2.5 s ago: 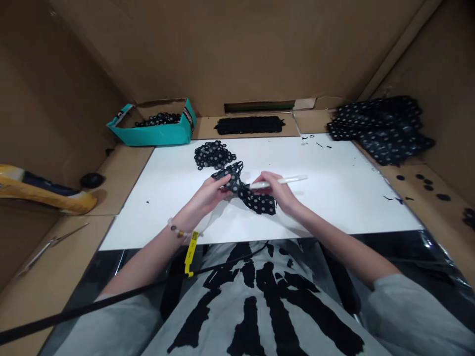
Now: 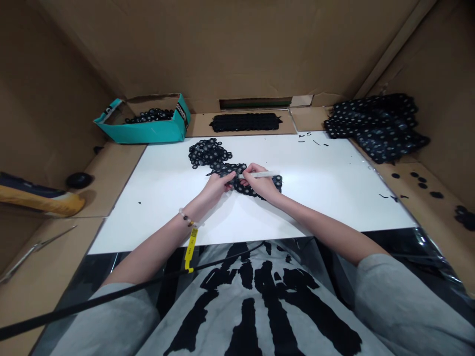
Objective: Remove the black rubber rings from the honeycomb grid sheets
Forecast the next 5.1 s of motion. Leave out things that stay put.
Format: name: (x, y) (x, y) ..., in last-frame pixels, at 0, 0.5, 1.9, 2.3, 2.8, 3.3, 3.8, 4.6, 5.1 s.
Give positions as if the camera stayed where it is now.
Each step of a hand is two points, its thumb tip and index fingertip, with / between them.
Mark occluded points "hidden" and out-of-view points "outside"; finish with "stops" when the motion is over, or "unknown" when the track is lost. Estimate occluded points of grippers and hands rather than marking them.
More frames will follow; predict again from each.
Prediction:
white pen-shaped tool: (258, 175) (262, 171) (269, 162) (265, 166) (262, 170) (258, 176) (261, 172) (248, 177) (220, 138)
left hand: (238, 173)/(234, 179) (235, 175)/(229, 180) (238, 177)/(234, 179) (236, 175)/(231, 179) (235, 175)/(232, 179) (236, 177)/(232, 177) (234, 179)/(230, 182) stops
right hand: (242, 173)/(246, 176) (242, 171)/(246, 174) (250, 163)/(250, 167) (247, 167)/(248, 171) (245, 170)/(246, 174) (243, 173)/(245, 178) (245, 169)/(247, 176) (245, 177)/(241, 177) (215, 139)/(212, 143)

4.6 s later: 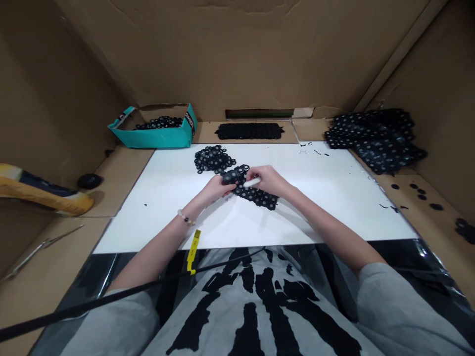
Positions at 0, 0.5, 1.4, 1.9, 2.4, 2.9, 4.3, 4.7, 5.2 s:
white pen-shaped tool: (252, 182) (227, 144) (261, 178) (261, 181) (258, 180) (269, 170) (264, 178) stops
left hand: (237, 186)/(233, 189) (238, 186)/(231, 189) (238, 186)/(234, 186) (238, 184)/(236, 183) (238, 185)/(233, 185) (245, 183)/(243, 177) (242, 181)/(236, 181) (240, 183)/(235, 185) (237, 185)/(229, 189)
right hand: (249, 182)/(246, 182) (222, 145)/(219, 149) (247, 169)/(244, 181) (243, 184)/(243, 184) (242, 184)/(242, 184) (250, 175)/(249, 177) (248, 178)/(247, 181) (249, 177)/(249, 179) (247, 180)/(247, 183)

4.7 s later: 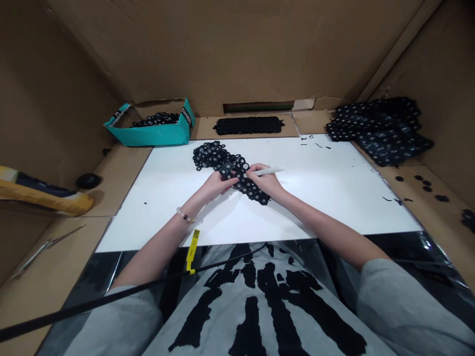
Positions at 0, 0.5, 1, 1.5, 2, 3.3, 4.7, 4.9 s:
white pen-shaped tool: (263, 172) (266, 171) (261, 173) (263, 172) (261, 173) (268, 171) (256, 179) (259, 177)
left hand: (239, 179)/(234, 181) (236, 182)/(228, 186) stops
right hand: (248, 173)/(248, 176) (247, 176)/(246, 179) (244, 176)/(244, 180) (244, 174)/(245, 179) (243, 175)/(244, 178) (248, 172)/(248, 176) (241, 179)/(242, 183) (242, 177)/(244, 181)

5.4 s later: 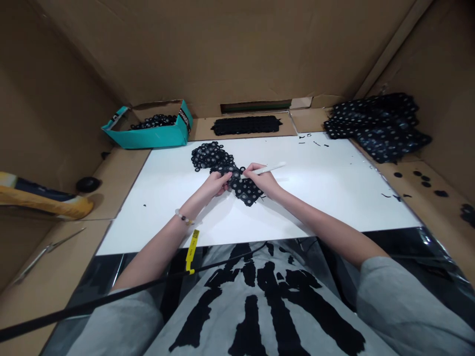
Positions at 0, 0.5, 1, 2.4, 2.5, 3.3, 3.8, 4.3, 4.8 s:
white pen-shaped tool: (264, 170) (265, 170) (265, 170) (264, 171) (264, 172) (257, 178) (262, 172) (262, 172) (260, 176)
left hand: (232, 173)/(227, 183) (242, 184)/(234, 182) (237, 178)/(225, 183) (237, 181)/(225, 188) (237, 181)/(225, 187) (239, 182)/(225, 188) (242, 185)/(233, 183) (239, 183)/(235, 182) (238, 179)/(229, 184)

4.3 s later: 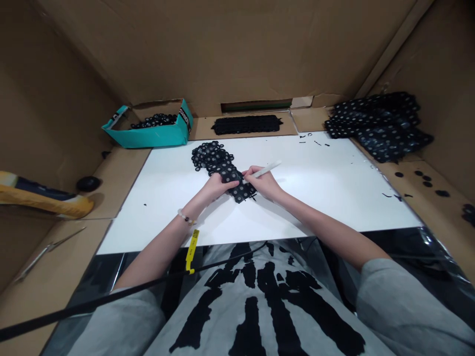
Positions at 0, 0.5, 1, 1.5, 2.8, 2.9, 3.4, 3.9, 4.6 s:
white pen-shaped tool: (263, 171) (260, 176) (265, 170) (274, 167) (259, 175) (259, 175) (264, 172) stops
left hand: (240, 183)/(236, 181) (238, 178)/(229, 183) (238, 183)/(231, 185) (238, 180)/(228, 186) (237, 178)/(224, 185) (237, 178)/(226, 184) (242, 183)/(234, 187) stops

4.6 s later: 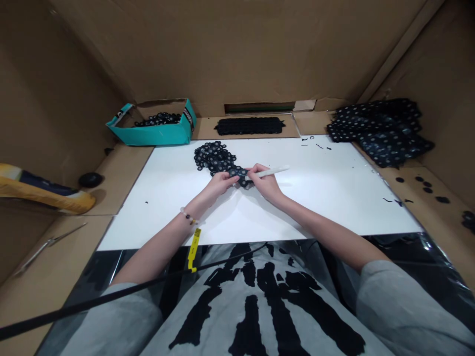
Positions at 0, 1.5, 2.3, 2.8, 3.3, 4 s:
white pen-shaped tool: (267, 172) (277, 163) (276, 165) (268, 170) (276, 162) (275, 164)
left hand: (242, 177)/(235, 184) (245, 174)/(244, 177) (244, 167)/(242, 170) (245, 171)/(242, 176) (242, 167)/(241, 171) (247, 172)/(245, 174)
right hand: (248, 172)/(251, 178) (255, 160)/(260, 167) (255, 161)/(258, 168) (250, 166)/(256, 173) (253, 160)/(260, 165) (252, 162)/(260, 167)

